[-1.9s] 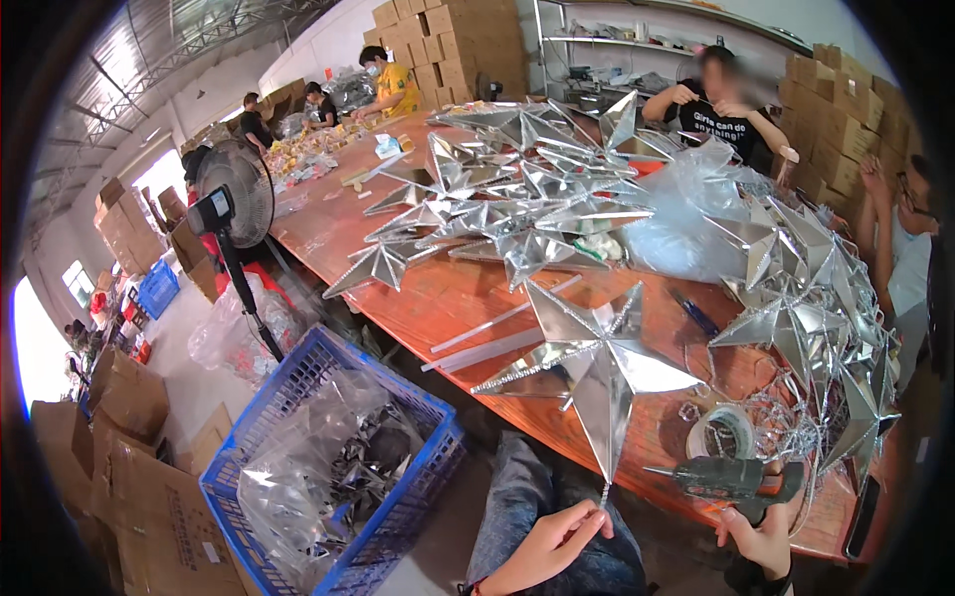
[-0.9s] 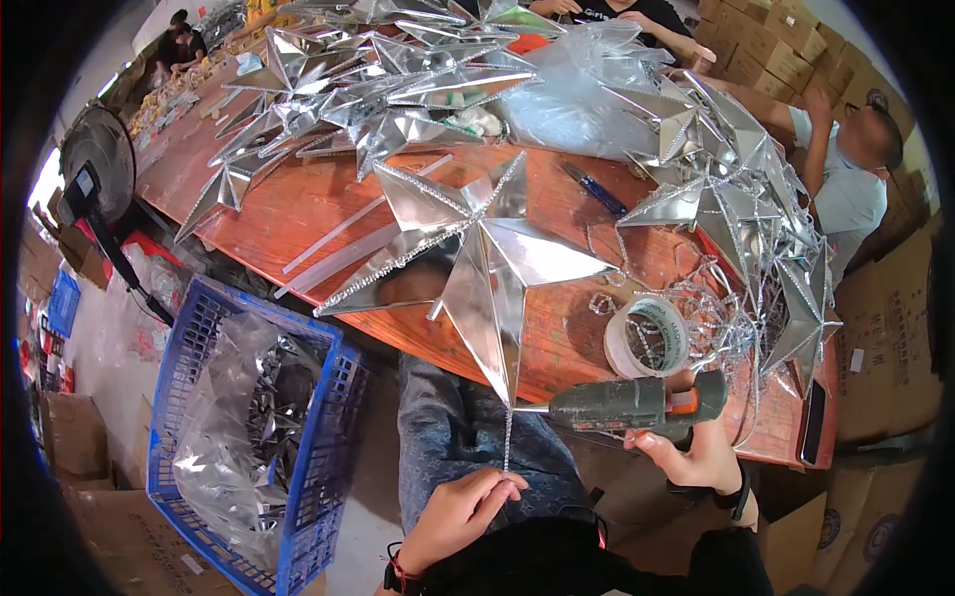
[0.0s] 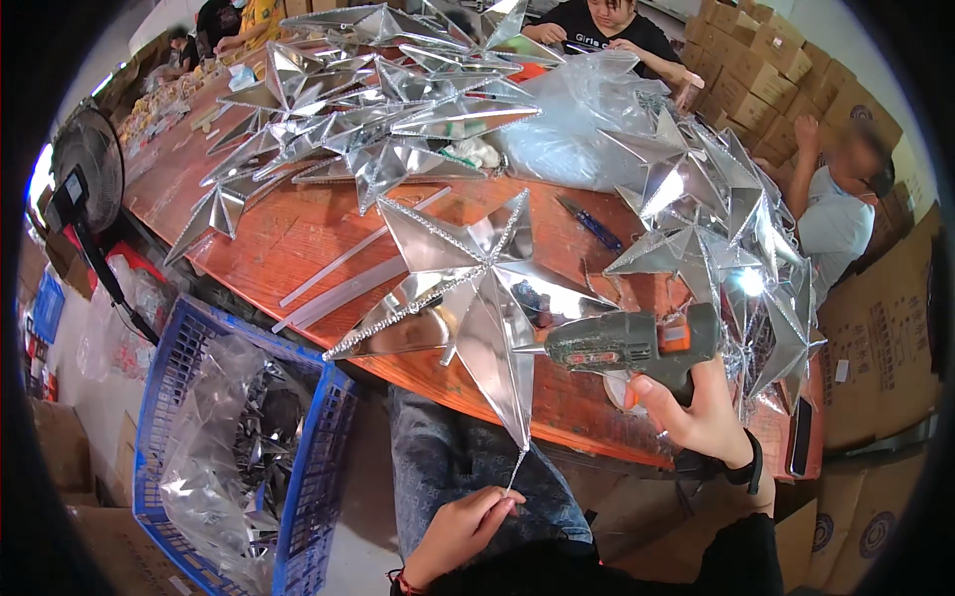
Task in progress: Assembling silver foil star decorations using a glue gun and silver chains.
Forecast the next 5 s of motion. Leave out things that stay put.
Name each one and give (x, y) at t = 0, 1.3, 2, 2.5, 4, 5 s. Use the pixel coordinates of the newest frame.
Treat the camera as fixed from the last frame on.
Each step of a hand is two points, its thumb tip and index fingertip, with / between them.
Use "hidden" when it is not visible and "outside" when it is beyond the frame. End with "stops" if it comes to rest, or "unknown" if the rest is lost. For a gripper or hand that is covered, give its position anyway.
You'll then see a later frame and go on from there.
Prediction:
green hot glue gun: (634, 341) (616, 265) (618, 289) (689, 347) (690, 400) (690, 400)
silver bead chain: (516, 471) (517, 470) (516, 467) (508, 466) (518, 489) (563, 510)
left hand: (512, 506)/(516, 501) (508, 501)/(511, 494) (506, 499)/(510, 495) (510, 503)/(516, 499) (530, 525)/(541, 558) (490, 388)/(532, 382)
right hand: (633, 389)/(640, 368) (609, 319)/(621, 287) (611, 345)/(629, 297) (687, 379)/(694, 370) (576, 552)/(564, 543) outside

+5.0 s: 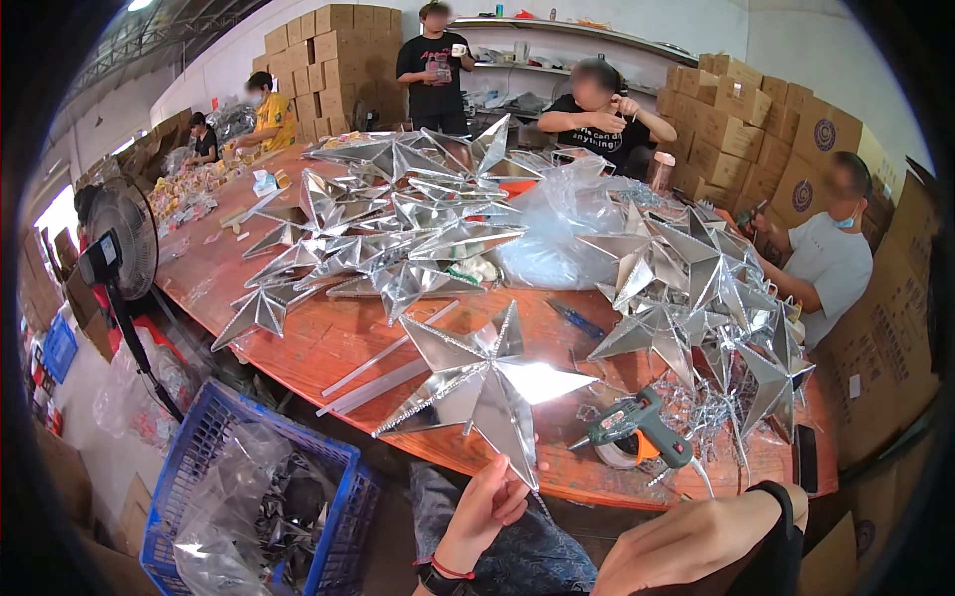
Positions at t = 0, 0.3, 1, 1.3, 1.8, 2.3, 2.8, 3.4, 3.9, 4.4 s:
silver bead chain: (549, 517) (556, 467) (521, 419) (524, 421) (514, 427) (519, 424) (519, 431) (520, 430) (517, 428) (512, 423)
left hand: (498, 455)/(534, 451) (492, 457)/(527, 455) (489, 483)/(487, 467) (470, 488)/(479, 481) (474, 453)/(479, 429) (467, 411)/(476, 384) (466, 411)/(488, 376) (470, 404)/(486, 373) (469, 405)/(483, 375) (191, 526)/(196, 527)
right hand: (638, 595)/outside (600, 440)/(587, 429) (514, 353)/(510, 343) (516, 353)/(516, 343) (508, 356)/(506, 345) (505, 355)/(507, 341) (496, 356)/(498, 352) (497, 353)/(498, 345) (508, 355)/(501, 344) (514, 342)/(515, 331)

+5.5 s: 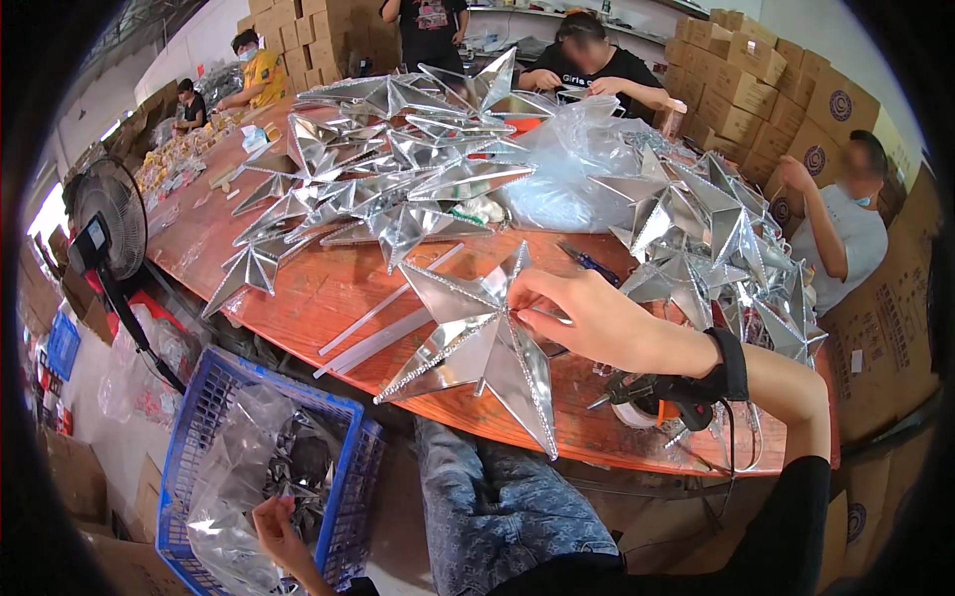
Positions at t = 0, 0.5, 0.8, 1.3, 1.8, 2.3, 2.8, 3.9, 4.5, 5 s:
green hot glue gun: (642, 390) (642, 390) (642, 390) (642, 390) (642, 390) (653, 377) (702, 356) (702, 371) (676, 375) (673, 384)
left hand: (276, 505)/(276, 500) (298, 503)/(307, 519) (300, 504)/(316, 519) (307, 502)/(312, 519) (321, 494)/(321, 492) (333, 489)/(323, 482) (335, 486)/(340, 503) (415, 446)/(411, 453) (444, 426)/(438, 429) (433, 438)/(433, 445)
right hand: (528, 318)/(521, 303) (526, 322)/(520, 303) (524, 318)/(519, 304) (596, 323)/(601, 306) (687, 383)/(698, 368) (664, 405)/(679, 380) (696, 400)/(705, 388) (698, 408)/(694, 403) (677, 407)/(673, 401) (674, 415)/(669, 408)

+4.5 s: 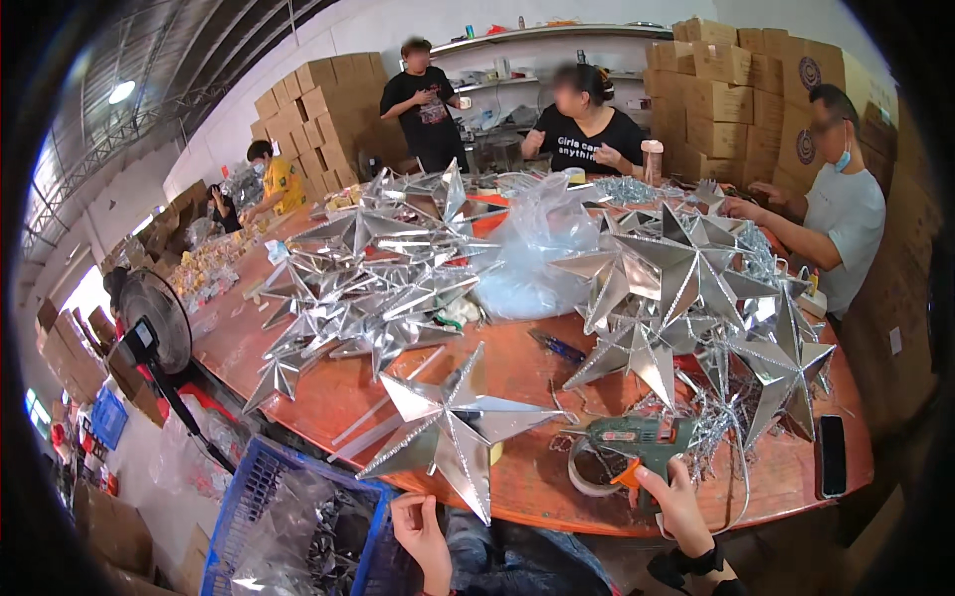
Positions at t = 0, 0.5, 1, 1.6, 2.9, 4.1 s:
green hot glue gun: (639, 440) (633, 449) (632, 449) (673, 441) (667, 460) (631, 510)
silver foil star: (445, 413) (445, 413) (445, 413) (445, 413) (454, 414) (470, 401)
left hand: (428, 498)/(423, 500) (419, 507)/(421, 513) (412, 515)/(415, 518) (469, 514)/(422, 501) (404, 481)/(396, 458) (379, 552)/(391, 551)
right hand: (640, 470)/(642, 463) (634, 479)/(635, 471) (632, 482)/(631, 484) (667, 480)/(660, 463) (657, 492)/(653, 477) (623, 541)/(624, 529)

